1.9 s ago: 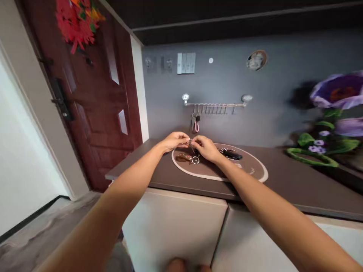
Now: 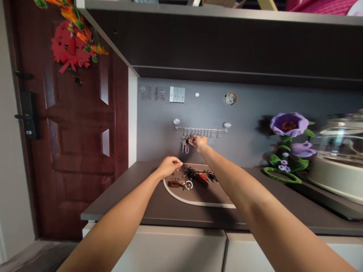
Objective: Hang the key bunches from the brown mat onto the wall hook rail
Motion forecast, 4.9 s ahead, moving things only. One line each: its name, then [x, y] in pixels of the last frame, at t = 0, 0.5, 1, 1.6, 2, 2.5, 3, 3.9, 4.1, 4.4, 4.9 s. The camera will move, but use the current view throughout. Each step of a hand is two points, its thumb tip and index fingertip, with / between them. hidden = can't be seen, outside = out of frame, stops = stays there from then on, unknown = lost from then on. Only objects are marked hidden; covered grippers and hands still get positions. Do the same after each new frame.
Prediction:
key bunch with tan pendant and ring: [179, 183] [179, 183] [179, 183] [179, 184] [181, 184] [177, 177] [179, 172] [181, 175] [180, 175] [182, 173] [182, 170]
left hand: [182, 164]/[181, 166] [183, 164]/[182, 166] [184, 167]/[182, 168] [185, 180]/[184, 181] [185, 184]/[182, 184] [183, 169]/[181, 169] [182, 160]/[181, 161] [184, 162]/[183, 165] [185, 163]/[184, 164] [186, 164]/[186, 164] [186, 161]/[184, 161]
right hand: [193, 136]/[193, 136] [194, 141]/[193, 139] [192, 148]/[192, 146] [193, 165]/[191, 163] [192, 170]/[190, 170] [192, 167]/[189, 166] [187, 167]/[186, 164] [190, 161]/[188, 163] stops

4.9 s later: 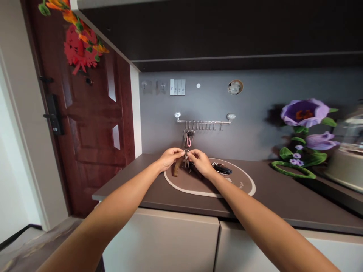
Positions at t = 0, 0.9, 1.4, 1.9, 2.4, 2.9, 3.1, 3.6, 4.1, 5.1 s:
key bunch with tan pendant and ring: [181, 162] [192, 143] [193, 136] [193, 138] stops
left hand: [184, 153]/[184, 153] [184, 156]/[183, 155] [183, 158]/[184, 158] [182, 158]/[184, 159] [182, 159]/[184, 158] [187, 153]/[188, 153] [189, 154]/[189, 154] [188, 165]/[189, 165] [187, 162]/[187, 164] [184, 150]/[186, 152]
right hand: [188, 153]/[188, 156] [198, 135]/[199, 137] [200, 130]/[200, 129] [199, 132]/[199, 131] [201, 136]/[199, 135] [201, 141]/[201, 139] [198, 147]/[198, 145] [197, 159]/[195, 159] [195, 158]/[191, 157] [189, 158]/[190, 158]

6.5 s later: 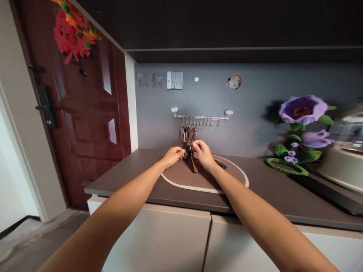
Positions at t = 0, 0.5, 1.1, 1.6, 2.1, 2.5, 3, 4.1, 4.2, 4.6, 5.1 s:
key bunch with dark brown leather strap: [191, 157] [194, 154] [198, 152] [201, 146] [203, 141] [201, 137] [198, 135] stops
left hand: [185, 151]/[185, 155] [184, 151]/[185, 156] [183, 151]/[185, 155] [183, 155]/[185, 155] [186, 160]/[186, 159] [187, 160]/[186, 161] [186, 158]/[185, 160] [186, 157]/[186, 159] [186, 156]/[186, 159] [185, 154]/[185, 157] [188, 149]/[188, 151]
right hand: [194, 144]/[193, 146] [198, 140]/[197, 143] [202, 136]/[201, 140] [203, 131]/[202, 135] [204, 128]/[203, 131] [202, 125]/[201, 127] [200, 122]/[200, 126] [199, 127]/[199, 129] [199, 128]/[199, 129] [200, 139]/[200, 135] [195, 149]/[196, 146]

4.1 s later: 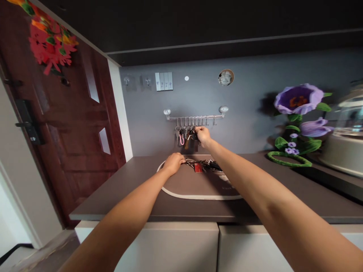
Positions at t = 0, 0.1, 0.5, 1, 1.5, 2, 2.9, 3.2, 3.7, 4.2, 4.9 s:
small bunch of silver keys: [189, 162] [189, 162] [187, 162] [186, 156] [186, 154] [185, 153] [195, 152] [200, 150] [198, 132] [198, 129] [197, 134]
left hand: [184, 161]/[184, 163] [184, 160]/[184, 163] [183, 157]/[184, 161] [185, 152]/[186, 155] [185, 148]/[185, 151] [183, 148]/[183, 150] [187, 157]/[187, 160] [184, 157]/[185, 159] stops
right hand: [195, 127]/[195, 129] [195, 128]/[195, 130] [197, 140]/[197, 136] [193, 152]/[194, 148] [187, 155]/[189, 155] [191, 151]/[190, 152] [196, 145]/[197, 146] [201, 142]/[202, 143] [201, 124]/[201, 125] [199, 122]/[199, 123] [200, 127]/[200, 130]

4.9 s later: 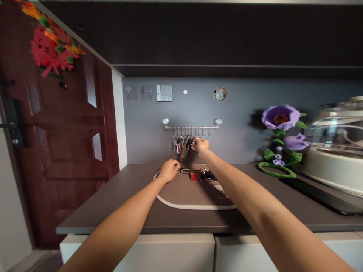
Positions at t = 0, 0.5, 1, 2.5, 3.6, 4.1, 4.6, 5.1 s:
key ring with black-headed key: [185, 171] [185, 171] [183, 171] [183, 166] [184, 163] [186, 163] [193, 157] [198, 141]
left hand: [178, 166]/[180, 168] [178, 171]/[182, 169] [179, 172]/[178, 174] [181, 163]/[180, 165] [180, 161]/[182, 163] [185, 165]/[185, 170] [183, 167]/[185, 170] [183, 168]/[185, 171]
right hand: [196, 137]/[196, 139] [198, 153]/[198, 150] [195, 159]/[193, 158] [186, 165]/[184, 164] [188, 160]/[187, 161] [188, 158]/[188, 159] [195, 153]/[195, 155] [200, 136]/[200, 137]

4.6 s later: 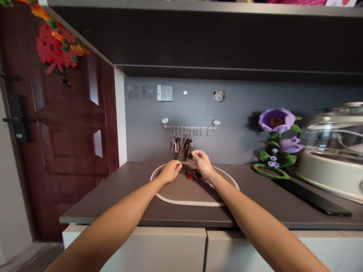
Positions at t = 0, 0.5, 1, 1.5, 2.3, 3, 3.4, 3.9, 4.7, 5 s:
key ring with black-headed key: [190, 156] [196, 141] [195, 138] [194, 141] stops
left hand: [180, 166]/[182, 169] [180, 166]/[182, 169] [180, 166]/[181, 169] [179, 165]/[181, 168] [179, 167]/[182, 169] [181, 170]/[183, 170] [183, 171]/[185, 170] [194, 172]/[194, 172] [193, 177]/[195, 180] [194, 179]/[194, 180]
right hand: [193, 152]/[192, 154] [198, 136]/[198, 137] [197, 134]/[197, 134] [196, 139]/[196, 138] [196, 140]/[196, 139] [195, 144]/[195, 140] [197, 147]/[197, 143] [203, 160]/[202, 156] [207, 163]/[206, 160] [208, 164]/[206, 160]

